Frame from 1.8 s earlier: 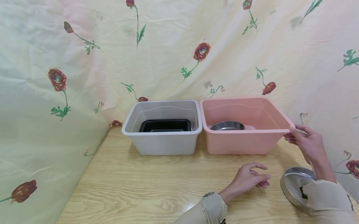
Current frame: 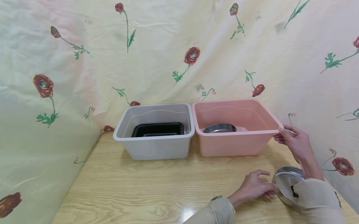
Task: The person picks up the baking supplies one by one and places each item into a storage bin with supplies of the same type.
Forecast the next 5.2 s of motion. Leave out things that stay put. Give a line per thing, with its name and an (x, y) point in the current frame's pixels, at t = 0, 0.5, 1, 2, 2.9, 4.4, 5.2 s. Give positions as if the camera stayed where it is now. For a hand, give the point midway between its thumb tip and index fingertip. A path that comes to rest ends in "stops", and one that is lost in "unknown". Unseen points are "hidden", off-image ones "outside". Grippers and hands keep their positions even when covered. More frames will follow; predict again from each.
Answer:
left hand: (282, 181) (282, 180) (284, 181) (285, 182) (287, 182) (288, 185) (280, 180)

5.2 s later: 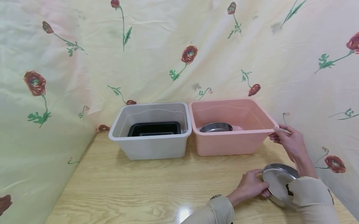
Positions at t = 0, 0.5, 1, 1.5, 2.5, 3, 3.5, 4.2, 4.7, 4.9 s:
round metal flour sieve: (282, 185) (280, 182) (275, 180) (271, 178) (264, 173) (261, 169) (260, 168) (259, 166) stops
left hand: (275, 178) (269, 175) (263, 173) (259, 172) (251, 166) (247, 164) (246, 163) (245, 160) stops

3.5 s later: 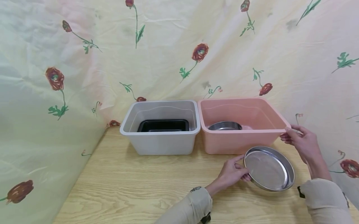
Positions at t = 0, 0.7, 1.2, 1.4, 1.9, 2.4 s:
round metal flour sieve: (269, 169) (269, 167) (269, 165) (268, 165) (267, 162) (267, 161)
left hand: (255, 163) (254, 160) (253, 159) (252, 159) (252, 156) (252, 155)

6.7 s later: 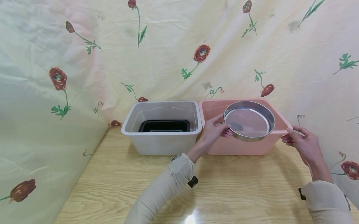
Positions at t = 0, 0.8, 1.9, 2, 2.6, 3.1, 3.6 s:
round metal flour sieve: (250, 121) (244, 116) (238, 114) (238, 114) (237, 113) (225, 124) (225, 124)
left hand: (235, 119) (231, 115) (228, 113) (228, 113) (228, 112) (222, 112) unknown

